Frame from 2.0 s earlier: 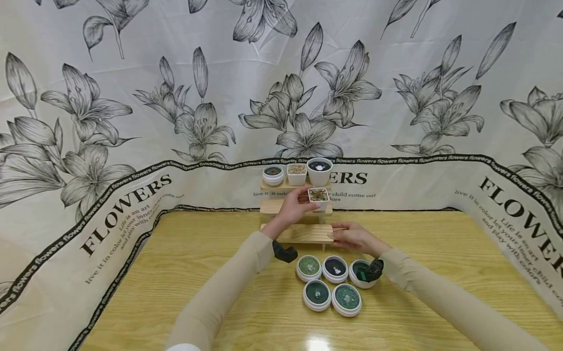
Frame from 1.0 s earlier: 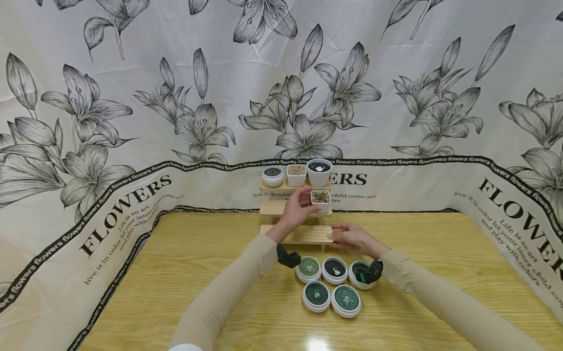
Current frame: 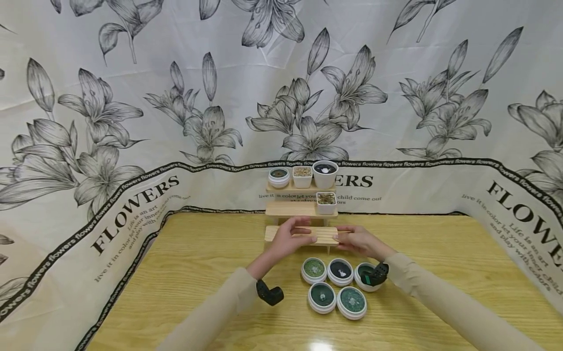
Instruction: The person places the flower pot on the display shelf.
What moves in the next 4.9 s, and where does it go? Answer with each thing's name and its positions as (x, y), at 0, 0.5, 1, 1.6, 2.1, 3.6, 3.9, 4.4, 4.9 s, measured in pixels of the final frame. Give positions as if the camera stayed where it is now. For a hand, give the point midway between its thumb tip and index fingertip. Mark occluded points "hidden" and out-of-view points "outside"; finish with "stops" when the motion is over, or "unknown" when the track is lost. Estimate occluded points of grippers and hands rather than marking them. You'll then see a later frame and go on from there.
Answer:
round white pot with light green top: (314, 270) (314, 270) (314, 270) (313, 270) (313, 270) (296, 259) (292, 246) (297, 229) (298, 214)
left hand: (321, 227) (312, 252) (314, 263) (321, 266) (322, 268) (305, 260) (302, 247) (306, 230) (309, 215)

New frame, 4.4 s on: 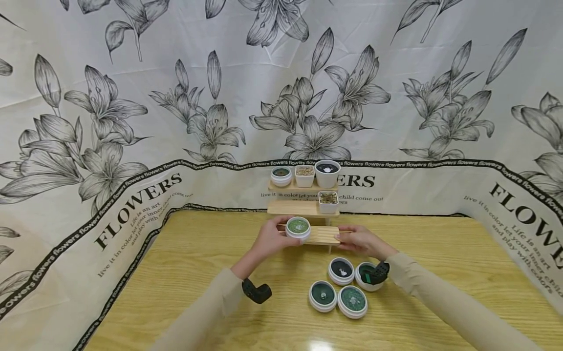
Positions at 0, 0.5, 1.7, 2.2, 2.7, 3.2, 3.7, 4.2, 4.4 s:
round white pot with light green top: (298, 228) (300, 213) (304, 202) stops
left hand: (308, 229) (311, 214) (314, 202) (313, 202) (312, 201) (310, 202) (308, 210) (313, 226) (317, 235)

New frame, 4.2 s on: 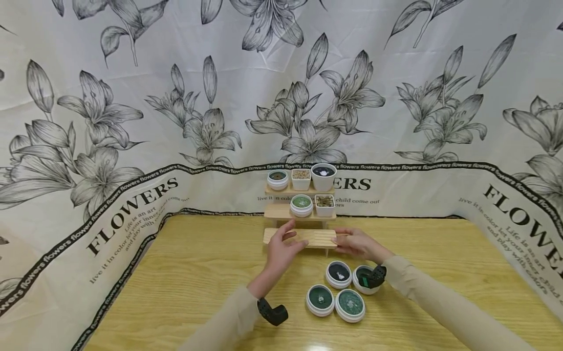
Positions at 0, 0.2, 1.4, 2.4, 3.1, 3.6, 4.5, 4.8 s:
round white pot with dark green top: (320, 299) (320, 299) (320, 299) (320, 299) (319, 298) (315, 292) (297, 261) (292, 255)
left hand: (310, 229) (314, 238) (321, 288) (330, 297) (330, 298) (327, 292) (308, 262) (302, 253)

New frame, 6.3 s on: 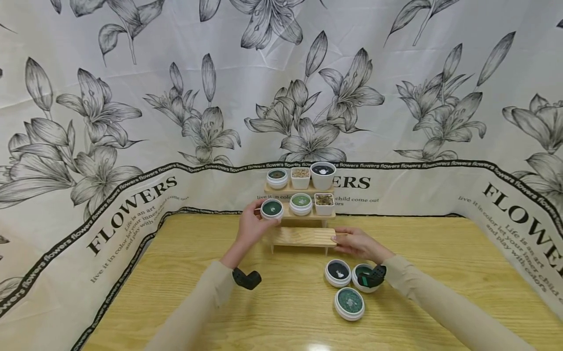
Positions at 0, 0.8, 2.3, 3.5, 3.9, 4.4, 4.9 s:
left hand: (283, 209) (285, 202) (281, 207) (299, 228) (315, 244) (335, 270) (348, 290)

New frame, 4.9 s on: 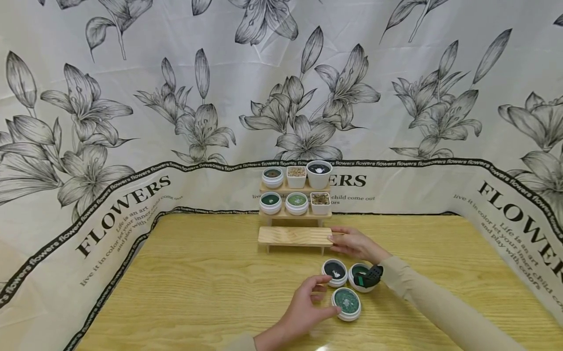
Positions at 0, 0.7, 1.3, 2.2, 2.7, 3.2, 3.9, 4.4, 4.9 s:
round white pot with speckled teal top: (346, 303) (345, 303) (348, 304) (349, 307) (349, 307) (350, 308) (333, 283) (320, 259) (316, 237)
left hand: (344, 290) (354, 300) (355, 303) (360, 304) (360, 305) (360, 307) (344, 283) (332, 260) (327, 238)

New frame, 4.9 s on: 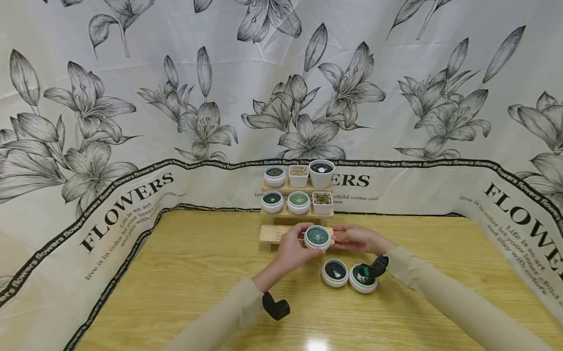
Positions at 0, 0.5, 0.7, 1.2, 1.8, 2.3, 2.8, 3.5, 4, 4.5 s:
left hand: (328, 237) (330, 232) (330, 231) (325, 231) (327, 230) (328, 230) (326, 239) (329, 259) (334, 266) (342, 269)

